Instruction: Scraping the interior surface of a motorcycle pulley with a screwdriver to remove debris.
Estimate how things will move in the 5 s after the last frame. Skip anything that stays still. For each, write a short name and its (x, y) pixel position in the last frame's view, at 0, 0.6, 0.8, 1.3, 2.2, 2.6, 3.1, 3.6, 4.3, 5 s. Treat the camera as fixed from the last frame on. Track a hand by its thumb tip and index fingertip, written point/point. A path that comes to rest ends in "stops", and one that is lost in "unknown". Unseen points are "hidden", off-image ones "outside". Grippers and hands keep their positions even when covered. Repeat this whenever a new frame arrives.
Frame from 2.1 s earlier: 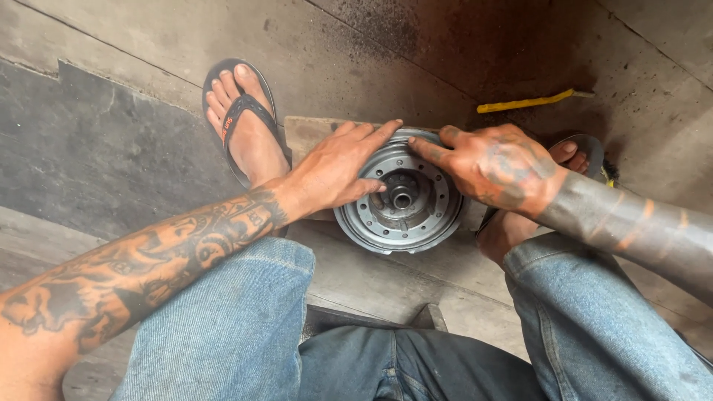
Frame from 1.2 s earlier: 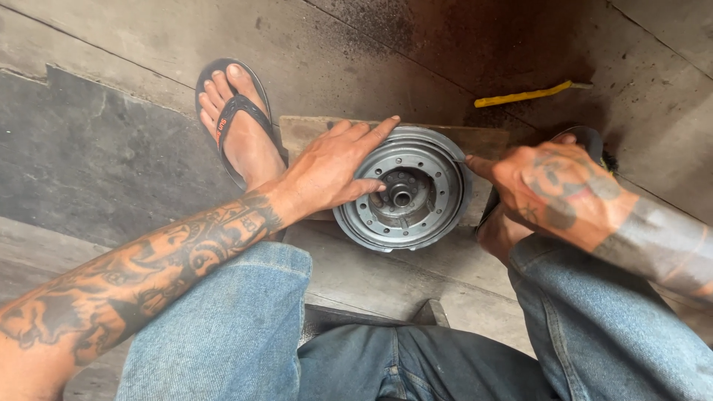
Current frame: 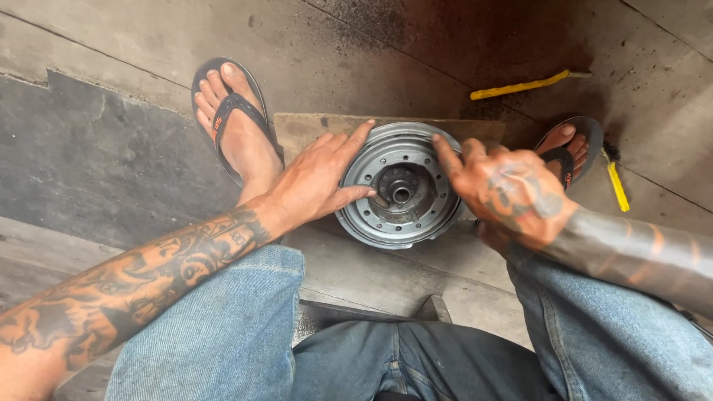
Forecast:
screwdriver: hidden hidden (419, 135) hidden hidden hidden hidden (436, 147) hidden hidden
right hand: (479, 180)/(436, 138) (453, 169)/(418, 139) (466, 190)/(420, 130) (501, 147)/(451, 137) (435, 149)/(422, 146) (432, 148)/(419, 148) (524, 172)/(523, 182) (500, 205)/(455, 149) (494, 165)/(450, 135) (476, 186)/(453, 149)

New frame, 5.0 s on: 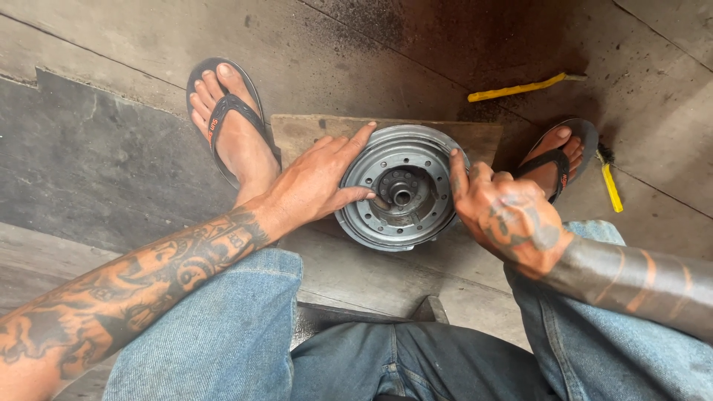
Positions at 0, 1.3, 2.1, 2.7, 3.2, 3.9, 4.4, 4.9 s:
left hand: (374, 197)/(371, 123) (370, 197)/(365, 133) (361, 202)/(353, 154) (361, 204)/(348, 159) (356, 200)/(347, 158) (355, 198)/(356, 159) (356, 182)/(366, 141) (349, 188)/(343, 163)
right hand: (476, 187)/(453, 150) (481, 208)/(466, 174) (499, 192)/(460, 162) (508, 192)/(481, 173) (497, 192)/(465, 162) (487, 171)/(445, 143) (480, 156)/(437, 137) (462, 148)/(422, 135)

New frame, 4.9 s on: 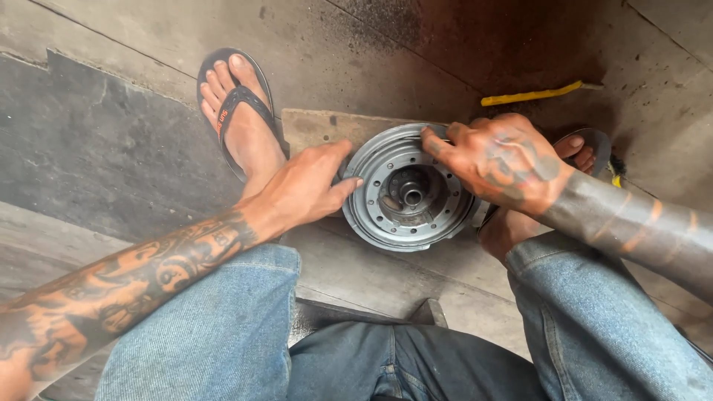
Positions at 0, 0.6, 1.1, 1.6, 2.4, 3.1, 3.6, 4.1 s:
round silver metal pulley: (411, 188) (407, 183) (406, 182) (404, 181) (405, 179) (397, 174) stops
screwdriver: hidden hidden hidden (425, 125) (415, 125) (442, 128) (430, 122) (430, 118)
left hand: (356, 186)/(352, 160) (359, 172)/(351, 140) (368, 158)/(365, 142) (376, 147)/(378, 125) (348, 182)/(345, 155) (350, 156)/(350, 106) (347, 167)/(345, 139) (346, 166)/(347, 135)
right hand: (473, 151)/(433, 136) (482, 142)/(460, 143) (466, 145)/(441, 131) (461, 141)/(454, 137) (456, 138)/(435, 130) (477, 145)/(473, 143) (472, 146)/(463, 140) (473, 147)/(462, 136)

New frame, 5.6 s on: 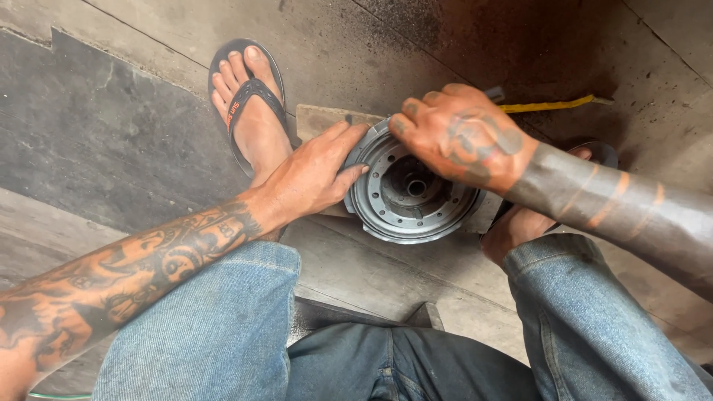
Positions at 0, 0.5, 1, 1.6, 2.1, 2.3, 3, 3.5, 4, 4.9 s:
round silver metal pulley: (414, 180) (412, 177) (430, 171) (440, 177) (441, 176) (443, 181) (430, 190) (425, 191) (422, 196) (418, 203)
screwdriver: (491, 96) (553, 78) (486, 180) (475, 148) (483, 169) (483, 183) (484, 176) (479, 176) (479, 182) hidden
left hand: (364, 167)/(371, 130) (362, 172)/(371, 119) (360, 172)/(371, 115) (355, 183)/(345, 165) (397, 155)/(412, 112) (385, 169)/(380, 125) (414, 150)/(435, 122) (364, 194)/(359, 165) (416, 182)/(440, 131) (304, 112)/(282, 91)
right hand: (412, 133)/(415, 134) (458, 122)/(460, 120) (528, 193)/(522, 177) (520, 161)/(508, 160) (526, 187)/(512, 190) (532, 204)/(514, 207) (517, 197)/(511, 199) (511, 194)/(503, 183) (510, 205)/(500, 188) (496, 210)/(504, 201)

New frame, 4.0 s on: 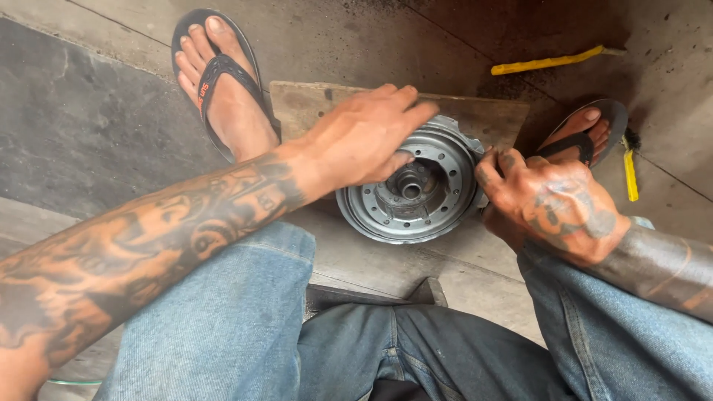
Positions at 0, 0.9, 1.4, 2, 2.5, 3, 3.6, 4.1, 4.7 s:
round silver metal pulley: (410, 180) (407, 189) (406, 189) (405, 188) (406, 188) (419, 197) (443, 212) (401, 285) (401, 285)
screwdriver: (479, 155) hidden hidden hidden hidden hidden (489, 160) (513, 149) (520, 132)
left hand: (409, 159)/(433, 100) (281, 90)/(256, 67) (379, 184)/(376, 137) (380, 183)/(371, 143) (365, 146)/(283, 80) (377, 168)/(371, 136) (372, 113)/(367, 84) (335, 141)/(335, 100) (304, 145)/(301, 90)
right hand: (513, 178)/(501, 159) (498, 185)/(506, 173) (503, 206)/(503, 198) (493, 185)/(488, 182) (495, 174)/(483, 162) (504, 185)/(489, 164) (509, 172)/(526, 179) (535, 162)/(523, 152) (538, 144)/(548, 136)

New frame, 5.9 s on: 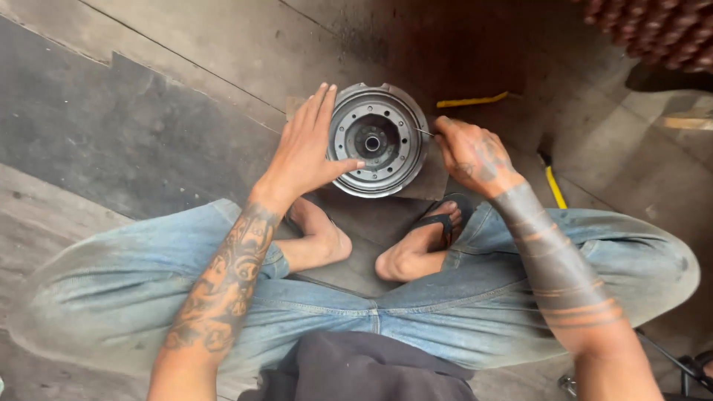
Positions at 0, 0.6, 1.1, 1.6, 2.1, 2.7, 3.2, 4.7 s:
round silver metal pulley: (373, 141) (396, 150) stops
screwdriver: (429, 134) (436, 131) (408, 128) (403, 125) (491, 120) (475, 75) (473, 165) (499, 127)
left hand: (363, 170)/(333, 93) (360, 170)/(336, 141) (365, 162)/(347, 106) (366, 162)/(352, 105) stops
right hand: (436, 145)/(438, 143) (450, 141)/(443, 131) (429, 142)/(416, 128) (422, 138)/(412, 132) (427, 133)/(425, 142) (416, 117)/(418, 128) (423, 137)/(414, 131) (428, 129)/(427, 133)

